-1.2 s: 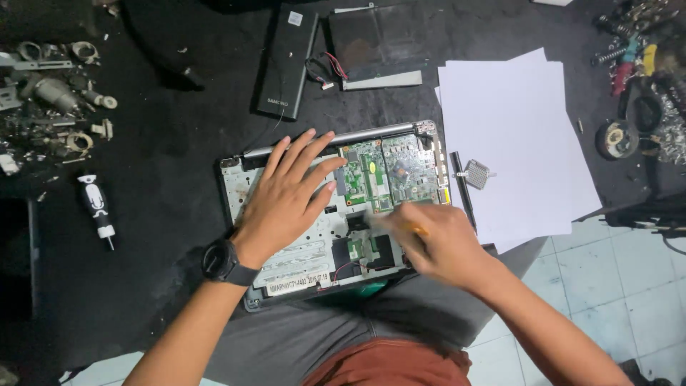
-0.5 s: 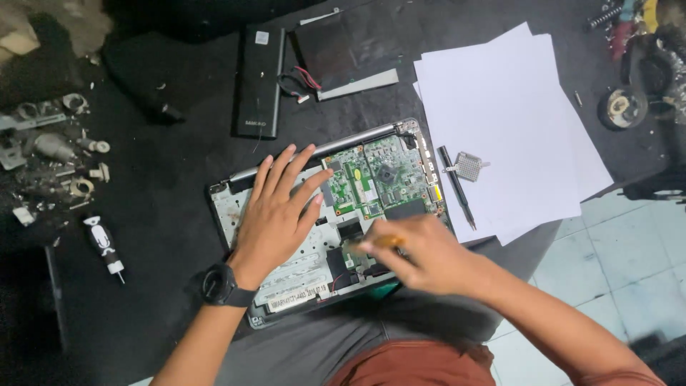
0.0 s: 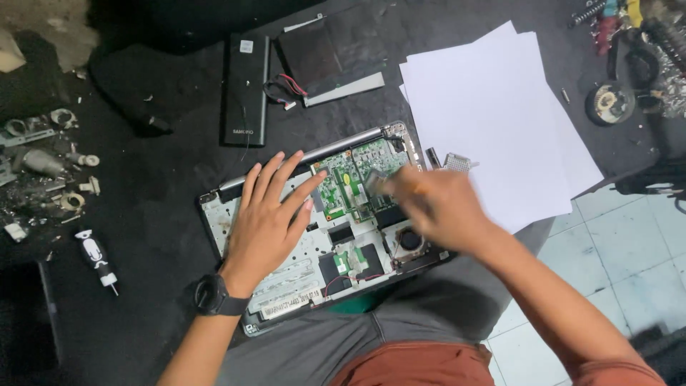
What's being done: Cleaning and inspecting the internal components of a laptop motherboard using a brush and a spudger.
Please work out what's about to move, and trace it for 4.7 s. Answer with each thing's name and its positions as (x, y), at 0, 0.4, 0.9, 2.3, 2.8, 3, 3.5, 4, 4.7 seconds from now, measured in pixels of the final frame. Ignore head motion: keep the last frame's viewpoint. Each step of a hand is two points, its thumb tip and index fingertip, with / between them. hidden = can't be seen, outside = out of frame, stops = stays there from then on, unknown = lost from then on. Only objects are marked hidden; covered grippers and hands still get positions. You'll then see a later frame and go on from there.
small orange-handled brush: (399, 187) (395, 174) (393, 175) (382, 176) (383, 175) (387, 175) (384, 177) (381, 175) (388, 173)
right hand: (405, 197)/(394, 202) (392, 184)/(389, 186) (388, 180)/(387, 182) (376, 179)/(379, 183) (378, 177)/(380, 182) (382, 174)/(385, 180) (380, 178)/(380, 184) (379, 176)/(379, 181) (384, 174)/(382, 178)

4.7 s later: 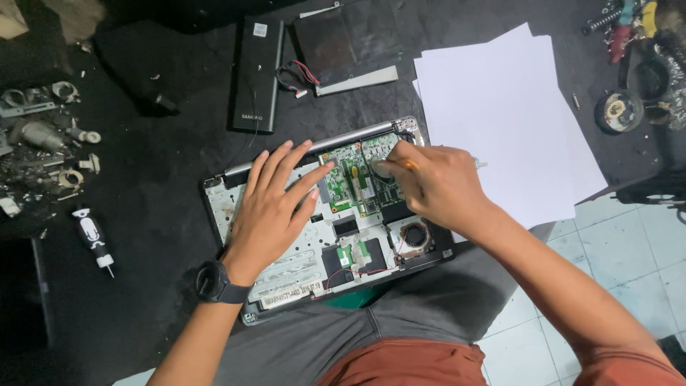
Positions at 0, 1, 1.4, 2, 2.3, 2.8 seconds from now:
small orange-handled brush: (399, 165) (494, 297) (489, 293) stops
left hand: (317, 191)/(333, 165) (319, 189)/(320, 179) (323, 156)/(306, 164) (321, 159)/(299, 180) (318, 160)/(300, 179) (325, 162)/(301, 184)
right hand: (394, 165)/(392, 170) (481, 279)/(497, 309) (477, 274)/(488, 306) (476, 273)/(486, 303) (476, 274)/(488, 303) (475, 273)/(479, 306)

